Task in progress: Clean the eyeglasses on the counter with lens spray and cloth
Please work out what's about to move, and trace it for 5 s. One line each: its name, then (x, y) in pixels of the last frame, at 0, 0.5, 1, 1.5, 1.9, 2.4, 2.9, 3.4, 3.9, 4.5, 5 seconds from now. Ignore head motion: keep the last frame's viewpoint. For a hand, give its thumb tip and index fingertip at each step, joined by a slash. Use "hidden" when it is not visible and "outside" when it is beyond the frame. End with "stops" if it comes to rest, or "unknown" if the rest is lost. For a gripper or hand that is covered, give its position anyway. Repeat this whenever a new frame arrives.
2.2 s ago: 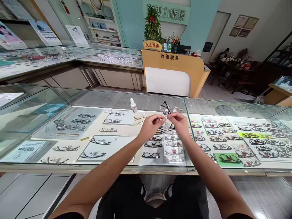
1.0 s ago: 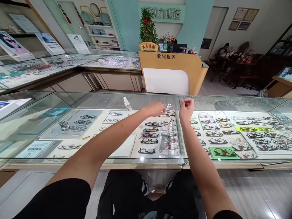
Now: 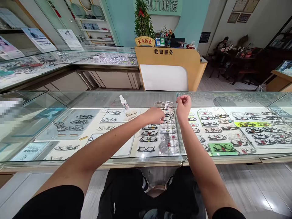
round dark-rimmed eyeglasses: (163, 105) (163, 105) (168, 104) (168, 104) (156, 103) (142, 108) (142, 109) (142, 108) (135, 105) (131, 101) (137, 106)
left hand: (162, 122)/(161, 122) (162, 118)/(161, 119) (164, 109)/(164, 109) (164, 107)/(165, 108) (156, 103)/(156, 106) (146, 110)/(147, 111) (148, 112)/(150, 112) (148, 113)/(149, 113) (143, 107)/(143, 107) (137, 104)/(138, 104) (144, 110)/(145, 109)
right hand: (179, 98)/(181, 98) (178, 98)/(180, 98) (179, 96)/(180, 98) (190, 92)/(179, 98) (180, 93)/(172, 103) (149, 113)/(152, 114) (149, 114)/(155, 112) (148, 114)/(156, 113) (153, 110)/(162, 110) (153, 111)/(162, 112) (148, 112)/(155, 112)

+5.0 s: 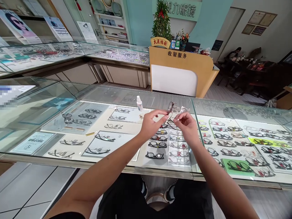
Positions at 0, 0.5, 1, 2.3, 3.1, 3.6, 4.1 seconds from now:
round dark-rimmed eyeglasses: (170, 113) (175, 116) (173, 112) (172, 115) (177, 113) (182, 112) (188, 111)
small white spray bottle: (140, 103) (140, 103) (140, 103) (140, 103) (139, 104) (131, 101) (139, 116)
left hand: (168, 116)/(168, 115) (172, 121)/(171, 121) (166, 118)/(163, 118) (170, 119)/(169, 118) (144, 105)/(139, 101) (138, 99)/(135, 99) (119, 91)/(137, 117)
right hand: (174, 119)/(179, 120) (172, 121)/(180, 122) (184, 119)/(188, 119) (168, 123)/(167, 121) (174, 119)/(170, 119) (178, 117)/(175, 115) (184, 113)/(182, 113)

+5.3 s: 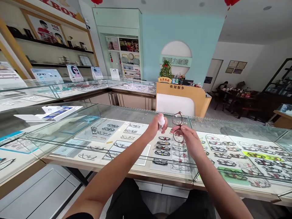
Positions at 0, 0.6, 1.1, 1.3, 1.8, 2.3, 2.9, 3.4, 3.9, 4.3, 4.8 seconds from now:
round dark-rimmed eyeglasses: (178, 127) (179, 126) (178, 123) (180, 119) (179, 120) (178, 120) (177, 121) (177, 121) (178, 120) (177, 119) (174, 123)
small white spray bottle: (162, 122) (166, 132) (160, 128) (146, 119) (132, 124) (140, 123) (134, 123) stops
beige cleaning cloth: (155, 126) (155, 126) (155, 126) (155, 126) (155, 126) (155, 126) (155, 127) (153, 125) (160, 122) (169, 118) (172, 119)
left hand: (162, 112)/(164, 128) (170, 124)/(168, 136) (161, 121)/(163, 131) (149, 119)/(149, 121) (136, 125)/(134, 124) (144, 121)/(144, 118) (158, 127)/(157, 125) (153, 119)/(153, 121) (158, 118)/(157, 118) (167, 115)/(168, 116) (169, 116)/(170, 119)
right hand: (181, 127)/(174, 132) (181, 125)/(173, 130) (180, 123)/(173, 127) (181, 120)/(175, 122) (180, 120)/(175, 123) (178, 121)/(174, 124) (177, 121)/(173, 125) (178, 122)/(173, 125) (178, 121)/(174, 124) (178, 121)/(174, 124) (174, 122)/(170, 127)

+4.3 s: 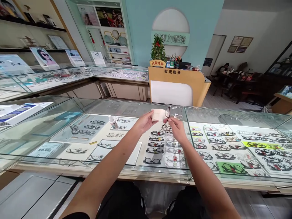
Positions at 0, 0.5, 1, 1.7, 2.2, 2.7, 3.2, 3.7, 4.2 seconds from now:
round dark-rimmed eyeglasses: (168, 117) (163, 123) (160, 123) (158, 125) stops
beige cleaning cloth: (158, 115) (159, 118) (160, 117) (160, 119) (159, 118) (161, 119) stops
left hand: (155, 110)/(156, 111) (156, 114)/(158, 116) (158, 116)/(160, 120) (158, 118)/(157, 121) (158, 120)/(161, 115) (158, 119)/(158, 122) (156, 116)/(160, 117) (155, 114)/(159, 119) (156, 115)/(158, 122)
right hand: (169, 119)/(164, 123) (163, 121)/(159, 127) (160, 124)/(156, 130) (158, 126)/(155, 133) (160, 123)/(156, 129) (159, 125)/(155, 132) (161, 123)/(157, 130) (158, 125)/(155, 132) (158, 125)/(155, 132)

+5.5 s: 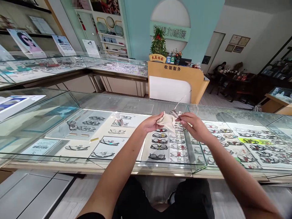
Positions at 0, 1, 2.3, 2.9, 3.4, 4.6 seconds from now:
round dark-rimmed eyeglasses: (176, 117) (169, 111) (170, 115) stops
left hand: (165, 112)/(166, 118) (166, 113)/(168, 117) (173, 121)/(170, 122) (170, 116)/(171, 118) (173, 119)/(169, 119) (173, 120)/(171, 121)
right hand: (181, 122)/(176, 125) (176, 114)/(174, 113) (171, 115)/(166, 117) (173, 113)/(169, 115) stops

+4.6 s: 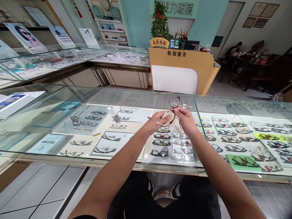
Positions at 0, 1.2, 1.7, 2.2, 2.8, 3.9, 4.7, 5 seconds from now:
round dark-rimmed eyeglasses: (173, 109) (175, 114) (172, 117) (169, 104) (170, 110) (173, 107) (173, 107) (171, 108)
beige cleaning cloth: (173, 122) (167, 121) (169, 129) (168, 115) (171, 119) hidden (170, 117) (172, 118)
left hand: (174, 117)/(172, 117) (166, 110)/(167, 116) (169, 121)/(170, 127) (166, 110)/(166, 116) (172, 113)/(173, 116) unknown
right hand: (174, 109)/(172, 111) (189, 113)/(183, 113) (180, 122)/(179, 126) (172, 106)/(170, 109) (171, 109)/(168, 112) stops

